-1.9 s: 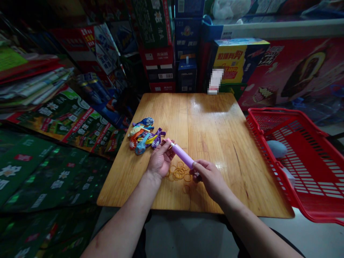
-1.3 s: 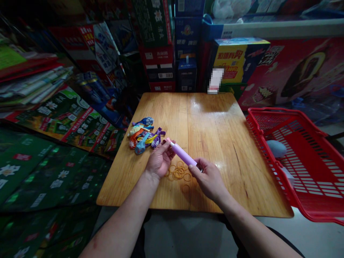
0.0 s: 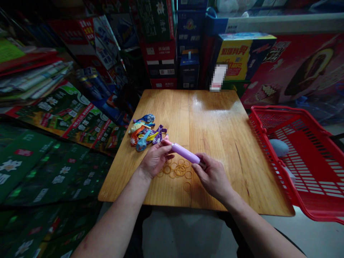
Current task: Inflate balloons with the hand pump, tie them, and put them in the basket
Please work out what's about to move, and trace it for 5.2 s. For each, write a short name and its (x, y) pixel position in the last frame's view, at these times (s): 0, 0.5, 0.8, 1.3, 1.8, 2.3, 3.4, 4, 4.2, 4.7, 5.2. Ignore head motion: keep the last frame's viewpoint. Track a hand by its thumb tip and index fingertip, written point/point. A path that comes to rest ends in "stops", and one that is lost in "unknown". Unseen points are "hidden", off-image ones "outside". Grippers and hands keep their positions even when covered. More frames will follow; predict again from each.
purple hand pump: (186, 153) (185, 155) (186, 154) (187, 154) (187, 153) (186, 152) (169, 139) (170, 139) (181, 147) (180, 146) (175, 142)
pink patterned balloon: (166, 140) (164, 144) (164, 143) (163, 142) (163, 143) (162, 143) (138, 141) (138, 138) (148, 141) (149, 142) (142, 139)
left hand: (172, 146)/(169, 144) (171, 151)/(166, 145) (172, 149)/(165, 144) (174, 152)/(167, 146) (174, 152)/(168, 146) (172, 148)/(172, 143) (157, 137)/(157, 136) (158, 137)/(158, 134) (164, 142)/(165, 137) (167, 142)/(167, 136) (160, 140)/(160, 135)
right hand: (194, 164)/(192, 160) (194, 164)/(192, 159) (196, 162)/(194, 157) (197, 161)/(195, 157) (197, 161)/(194, 156) (194, 161)/(193, 154) (212, 146)/(211, 144) (211, 146)/(211, 143) (206, 149)/(204, 147) (197, 147)/(199, 144) (204, 145)/(205, 142)

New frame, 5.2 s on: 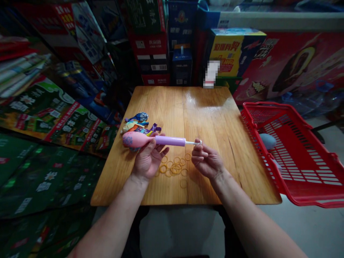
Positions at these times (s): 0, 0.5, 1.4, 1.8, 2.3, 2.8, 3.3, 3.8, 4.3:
purple hand pump: (170, 141) (157, 138) (175, 145) (161, 139) (162, 140) (162, 139) (175, 145) (159, 138) (162, 141)
pink patterned balloon: (135, 140) (121, 139) (141, 141) (125, 137) (127, 137) (127, 137) (140, 139) (120, 136) (125, 136)
left hand: (154, 139)/(155, 134) (145, 137)/(146, 133) (161, 143)/(162, 138) (147, 137)/(150, 133) (149, 138)/(151, 134) (149, 137)/(151, 134) (159, 141)/(162, 137) (145, 136)/(148, 133) (147, 137)/(150, 133)
right hand: (200, 143)/(200, 140) (198, 141)/(200, 139) (192, 148)/(192, 146) (199, 143)/(200, 142) (199, 144)/(200, 142) (200, 143)/(201, 141) (194, 146)/(195, 144) (199, 143)/(200, 142) (197, 144)/(198, 142)

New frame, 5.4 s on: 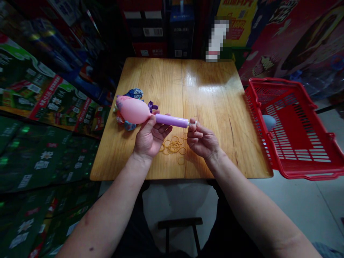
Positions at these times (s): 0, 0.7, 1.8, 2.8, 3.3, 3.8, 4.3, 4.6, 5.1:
purple hand pump: (172, 121) (163, 117) (169, 122) (170, 122) (170, 123) (155, 115) (166, 119) (171, 124) (162, 118)
pink patterned balloon: (133, 110) (121, 109) (130, 110) (130, 109) (129, 113) (109, 107) (123, 110) (133, 113) (118, 110)
left hand: (153, 114)/(158, 111) (143, 111)/(148, 108) (148, 114)/(154, 111) (153, 117)/(157, 114) (149, 117)/(154, 112) (139, 112)/(145, 109) (145, 113)/(150, 110) (151, 118)/(156, 114) (143, 114)/(147, 111)

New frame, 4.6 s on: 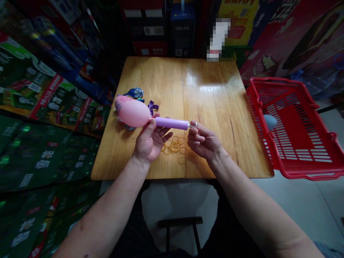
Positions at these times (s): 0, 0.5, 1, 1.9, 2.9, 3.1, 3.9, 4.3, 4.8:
purple hand pump: (172, 123) (162, 117) (170, 121) (154, 115) (170, 122) (169, 122) (164, 120) (169, 121) (157, 116)
pink patterned balloon: (133, 113) (118, 110) (130, 110) (107, 106) (129, 111) (128, 111) (120, 109) (126, 111) (110, 108)
left hand: (152, 117)/(157, 113) (143, 113)/(148, 110) (153, 116)/(157, 113) (137, 111)/(143, 108) (152, 117)/(157, 113) (151, 116)/(156, 113) (145, 114)/(150, 110) (152, 117)/(156, 113) (139, 112)/(145, 108)
right hand: (193, 122)/(194, 122) (198, 120)/(199, 119) (191, 122)/(191, 122) (198, 119)/(199, 118) (191, 124)/(191, 123) (189, 124)/(189, 122) (194, 121)/(195, 120) (190, 124)/(190, 123) (198, 120)/(199, 118)

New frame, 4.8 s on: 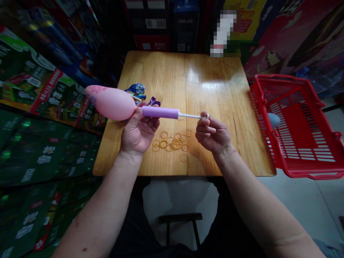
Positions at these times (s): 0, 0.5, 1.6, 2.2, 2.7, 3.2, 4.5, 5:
purple hand pump: (160, 113) (171, 118) (172, 118) (171, 119) (171, 117) (173, 119) (168, 116) (172, 119)
pink patterned balloon: (112, 103) (128, 105) (130, 106) (129, 105) (127, 106) (130, 107) (121, 106) (127, 106)
left hand: (142, 108)/(147, 104) (150, 111)/(156, 107) (152, 111)/(157, 108) (150, 111)/(155, 108) (151, 112)/(156, 109) (156, 115)/(159, 111) (148, 110)/(152, 106) (154, 113)/(157, 109)
right hand: (202, 117)/(203, 115) (197, 120)/(197, 118) (196, 118)/(196, 118) (197, 119)/(198, 117) (197, 119)/(196, 118) (195, 120)/(195, 119) (201, 118)/(202, 116) (195, 120)/(195, 118)

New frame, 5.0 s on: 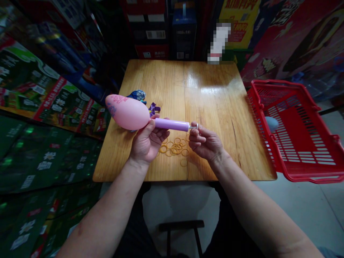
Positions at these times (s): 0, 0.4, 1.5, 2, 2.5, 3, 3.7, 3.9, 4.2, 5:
purple hand pump: (172, 125) (172, 125) (173, 126) (173, 126) (159, 118) (159, 119) (170, 126) (172, 125) (161, 120) (171, 126)
pink patterned balloon: (128, 113) (132, 114) (130, 115) (131, 114) (114, 111) (112, 111) (127, 113) (129, 113) (115, 111) (129, 115)
left hand: (154, 119)/(157, 116) (155, 120)/(159, 117) (156, 121)/(160, 117) (152, 120)/(157, 115) (143, 115)/(148, 112) (144, 117)/(149, 113) (150, 119)/(154, 114) (155, 120)/(159, 117) (144, 116)/(149, 113) (155, 122)/(159, 118)
right hand: (194, 125)/(195, 124) (193, 127)/(193, 126) (193, 126)/(194, 126) (195, 125)/(195, 125) (200, 122)/(201, 121) (199, 123)/(200, 122) (195, 125)/(196, 125) (193, 127)/(192, 126) (199, 123)/(200, 122) (192, 127)/(192, 126)

